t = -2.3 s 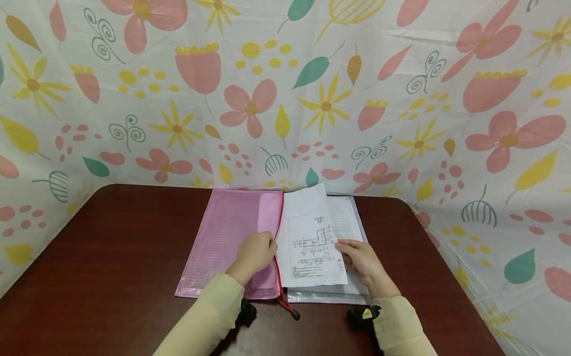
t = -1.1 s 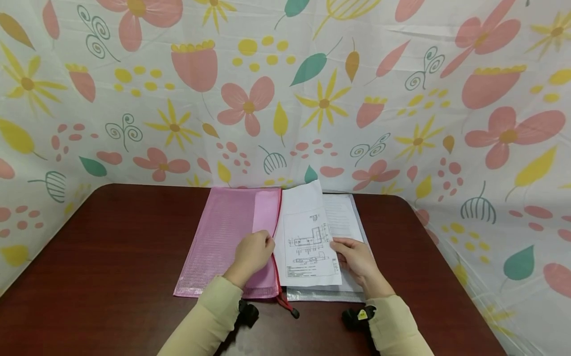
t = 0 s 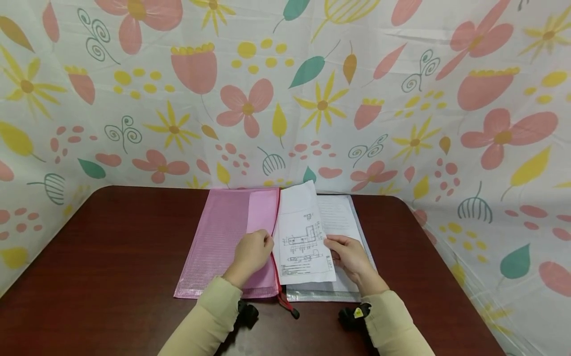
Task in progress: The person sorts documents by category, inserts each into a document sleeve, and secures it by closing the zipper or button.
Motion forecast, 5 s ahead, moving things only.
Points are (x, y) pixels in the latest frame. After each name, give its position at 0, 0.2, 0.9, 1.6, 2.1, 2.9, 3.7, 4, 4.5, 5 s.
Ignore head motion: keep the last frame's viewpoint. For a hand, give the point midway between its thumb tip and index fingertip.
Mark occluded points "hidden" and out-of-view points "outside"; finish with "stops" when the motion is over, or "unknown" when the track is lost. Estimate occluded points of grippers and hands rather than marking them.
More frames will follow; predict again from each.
white paper with technical drawing: (294, 235) (293, 234) (288, 234) (286, 233) (286, 233) (283, 233) (284, 232) (284, 232) (283, 232) (251, 233)
right hand: (333, 239) (330, 238) (322, 239) (312, 239) (310, 231) (303, 232) (304, 229) (301, 229) (296, 226) (289, 227)

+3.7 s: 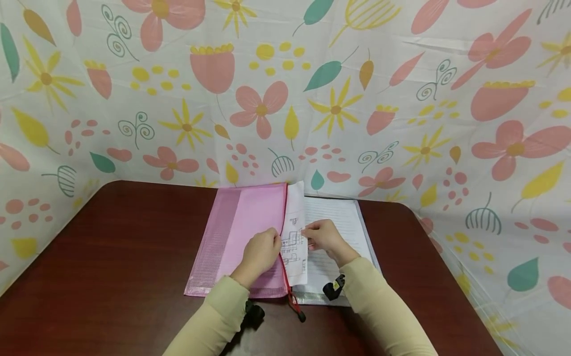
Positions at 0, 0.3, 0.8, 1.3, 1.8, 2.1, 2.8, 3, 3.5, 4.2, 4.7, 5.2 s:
white paper with technical drawing: (292, 234) (291, 234) (290, 233) (258, 234) (250, 234) (248, 233) stops
left hand: (288, 240) (288, 240) (289, 239) (289, 238) (290, 237) (287, 234) (298, 259) (296, 270) (294, 273) unknown
right hand: (311, 232) (308, 232) (303, 228) (296, 229) (294, 229) (299, 232) (303, 293) (304, 295) (308, 300) (307, 292) (304, 286) (304, 283)

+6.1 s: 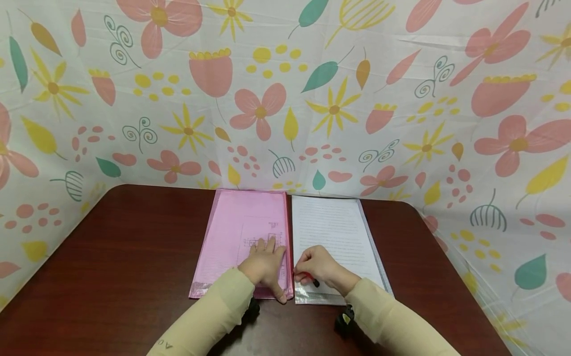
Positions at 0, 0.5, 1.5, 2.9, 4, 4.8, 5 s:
right hand: (304, 272) (302, 265) (301, 255) (300, 242) (300, 230) (299, 223) (299, 220)

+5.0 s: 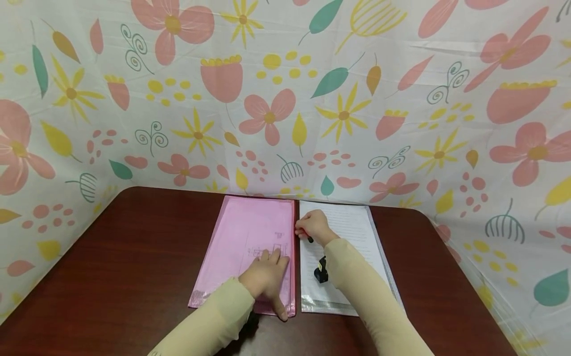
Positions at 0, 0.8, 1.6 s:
right hand: (306, 226) (307, 212) (307, 198)

